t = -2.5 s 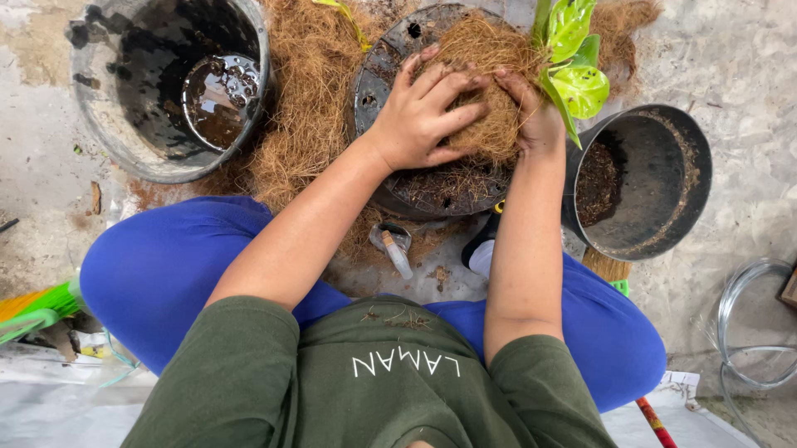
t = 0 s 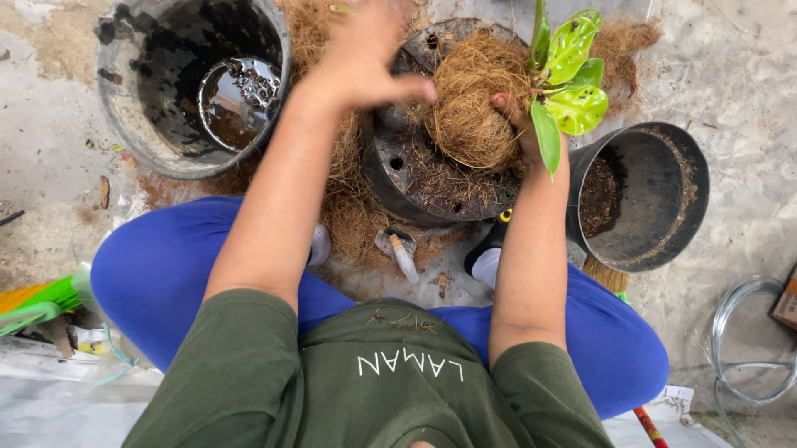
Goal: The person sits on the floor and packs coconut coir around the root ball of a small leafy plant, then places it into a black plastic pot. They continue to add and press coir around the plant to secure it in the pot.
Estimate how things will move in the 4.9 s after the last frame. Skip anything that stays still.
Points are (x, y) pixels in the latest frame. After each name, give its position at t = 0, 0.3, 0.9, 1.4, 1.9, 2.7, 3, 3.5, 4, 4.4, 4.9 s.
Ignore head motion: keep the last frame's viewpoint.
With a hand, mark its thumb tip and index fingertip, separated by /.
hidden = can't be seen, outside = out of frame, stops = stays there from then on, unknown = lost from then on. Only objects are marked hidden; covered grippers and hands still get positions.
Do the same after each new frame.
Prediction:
leafy plant with coir-wrapped root ball: (501, 100) (509, 100) (507, 109) (502, 109) (503, 93) (473, 99) (468, 88) (455, 93) (450, 100) (436, 94) (441, 90)
left hand: (432, 96)/outside (478, 168)/(476, 37) (494, 169)/(487, 55) (487, 132)/(488, 70) (512, 105)/(489, 52) (490, 85)/(470, 30) (485, 70)/(473, 31) (483, 77)/(465, 33) (467, 55)/(451, 21) (437, 56)/(439, 35) (444, 57)/(441, 32)
right hand: (495, 100)/(514, 76) (494, 108)/(510, 83) (501, 116)/(515, 92) (510, 108)/(524, 82) (515, 103)/(539, 83) (514, 91)/(501, 68) (528, 103)/(524, 69) (492, 102)/(487, 85) (568, 117)/(567, 96) (491, 153)/(493, 132) (543, 142)/(537, 154)

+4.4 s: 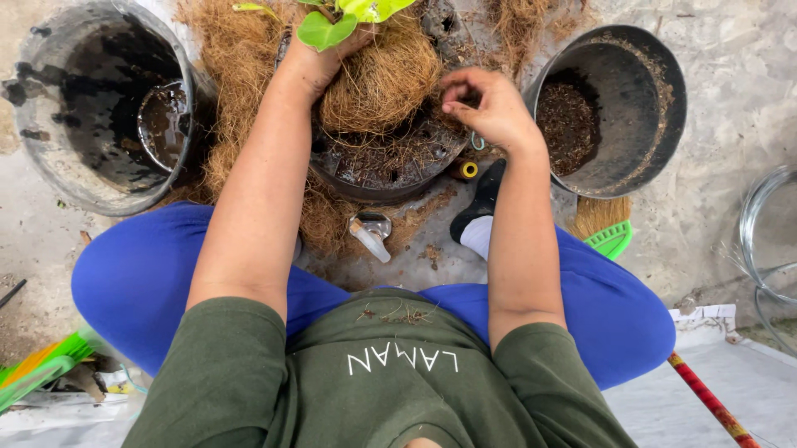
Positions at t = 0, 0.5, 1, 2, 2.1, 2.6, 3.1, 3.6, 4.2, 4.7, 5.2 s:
leafy plant with coir-wrapped root ball: (377, 65) (381, 59) (383, 35) (397, 89) (397, 90) (392, 71) (365, 16) (389, 81) (392, 21) (374, 20) (396, 75)
left hand: (365, 25)/(362, 2) (372, 23)/outside outside (397, 75)/(393, 20) (399, 75)/(391, 20) (395, 58)/(381, 31) outside (373, 30)/(390, 11) outside outside (395, 53)/(394, 22)
right hand: (447, 110)/(444, 87) (488, 83)/(486, 98) (381, 161)/(381, 174) (445, 45)/(442, 25) (437, 55)/(437, 32) (421, 61)/(420, 43) (360, 138)/(362, 147) (485, 28)/(481, 36) (365, 104)/(370, 104) (391, 110)/(388, 110) (457, 40)/(452, 27)

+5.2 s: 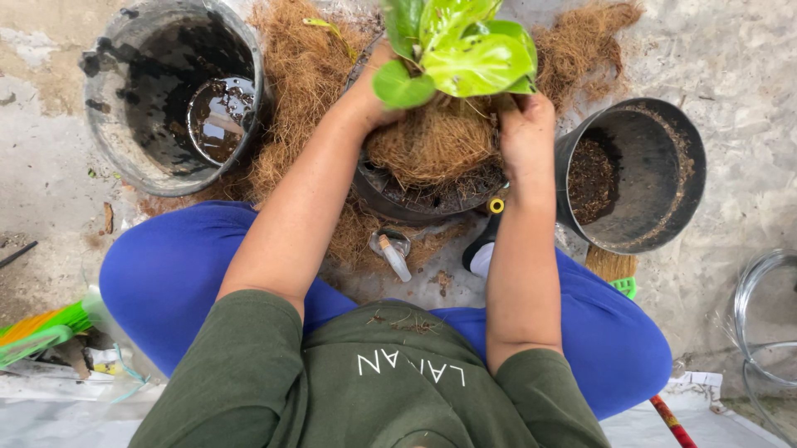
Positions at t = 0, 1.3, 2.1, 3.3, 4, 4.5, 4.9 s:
leafy plant with coir-wrapped root ball: (438, 107) (456, 74) (431, 93) (434, 109) (454, 72) (427, 55) (430, 97)
left hand: (442, 87)/(445, 60) (449, 62)/(431, 47) (393, 19)/(414, 7) (460, 112)/(457, 57) (451, 51)/(414, 25) (381, 7)/(398, 4) (405, 43)/(430, 49)
right hand: (502, 86)/(498, 73) (445, 114)/(442, 113) (513, 87)/(512, 97) (470, 95)/(476, 82) (456, 109)/(455, 113) (438, 144)/(434, 135) (512, 89)/(512, 99)

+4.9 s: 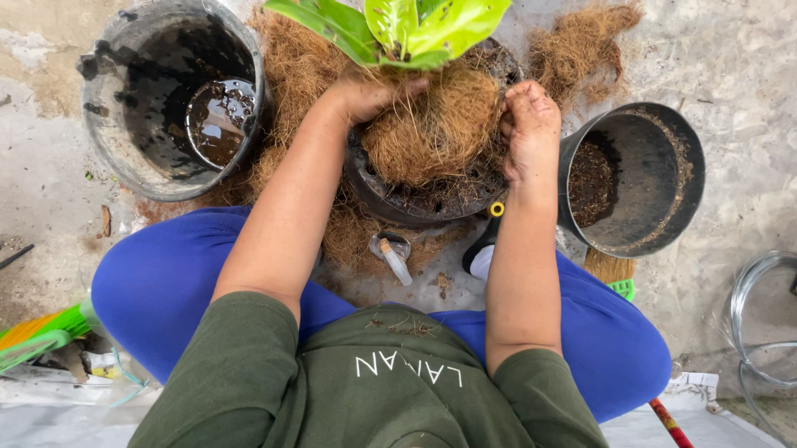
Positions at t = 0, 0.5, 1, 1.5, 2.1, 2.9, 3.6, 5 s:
leafy plant with coir-wrapped root ball: (430, 100) (445, 119) (433, 127) (442, 123) (421, 63) (426, 107) (429, 62) (434, 112)
left hand: (405, 46)/(430, 51) (463, 105)/(459, 68) (437, 76)/(444, 74) (451, 113)/(449, 80) (413, 30)/(370, 11) (428, 124)/(422, 65) (424, 42)/(401, 36) (402, 93)/(381, 40)
right hand: (512, 92)/(513, 102) (494, 78)/(495, 76) (472, 88)/(477, 72) (486, 76)/(490, 57) (396, 158)/(395, 163) (508, 87)/(509, 97) (402, 131)/(407, 136) (495, 80)/(505, 53)

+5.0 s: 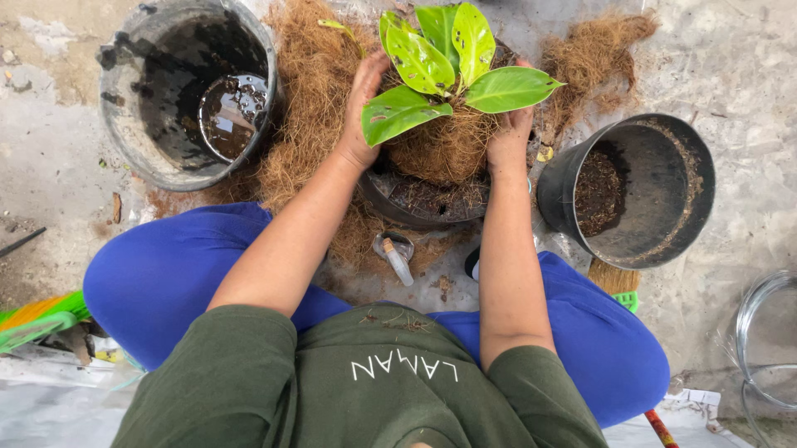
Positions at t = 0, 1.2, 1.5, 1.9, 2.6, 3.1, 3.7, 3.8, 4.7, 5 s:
leafy plant with coir-wrapped root ball: (443, 115) (449, 101) (468, 87) (467, 92) (478, 94) (476, 85) (484, 83) (483, 82) (472, 88) (472, 93)
left hand: (412, 94)/(394, 41) (404, 120)/(396, 73) (403, 60)/(433, 35) (391, 79)/(418, 50) (413, 61)/(441, 63) (398, 62)/(428, 39) (431, 79)/(445, 66) (442, 89)/(441, 64) (420, 70)/(424, 37) (436, 50)/(447, 32)
right hand: (506, 86)/(518, 59) (502, 88)/(511, 52) (531, 96)/(527, 71) (527, 88)/(545, 61) (474, 110)/(510, 82) (494, 88)/(519, 74) (448, 98)/(509, 75) (446, 98)/(506, 74) (459, 133)/(507, 82) (424, 168)/(515, 116)

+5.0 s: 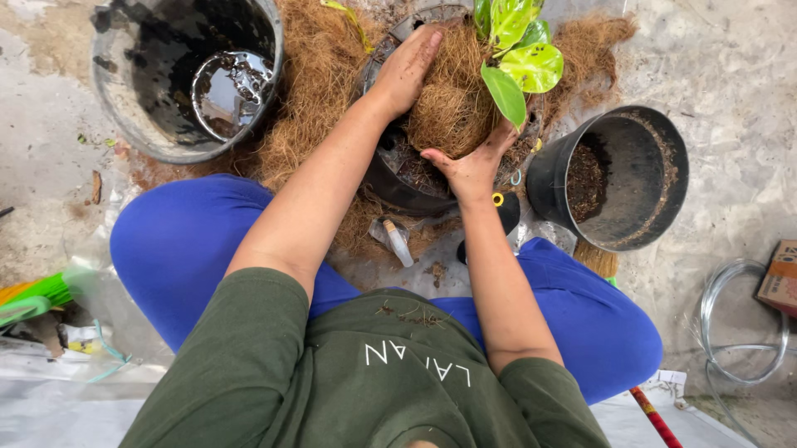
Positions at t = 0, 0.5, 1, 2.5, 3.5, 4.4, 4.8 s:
leafy plant with coir-wrapped root ball: (468, 82) (481, 78) (458, 83) (464, 93) (462, 104) (450, 99) (449, 96)
left hand: (436, 37)/(444, 22) (440, 46)/(448, 30) (413, 42)/(408, 24) (466, 122)/(462, 53) (453, 119)/(460, 84) (462, 86)/(460, 59) (474, 84)/(473, 54)
right hand: (419, 156)/(508, 107) (436, 150)/(521, 95) (462, 160)/(504, 84) (504, 110)/(514, 86) (537, 109)/(513, 86) (428, 135)/(493, 67) (445, 111)/(468, 79)

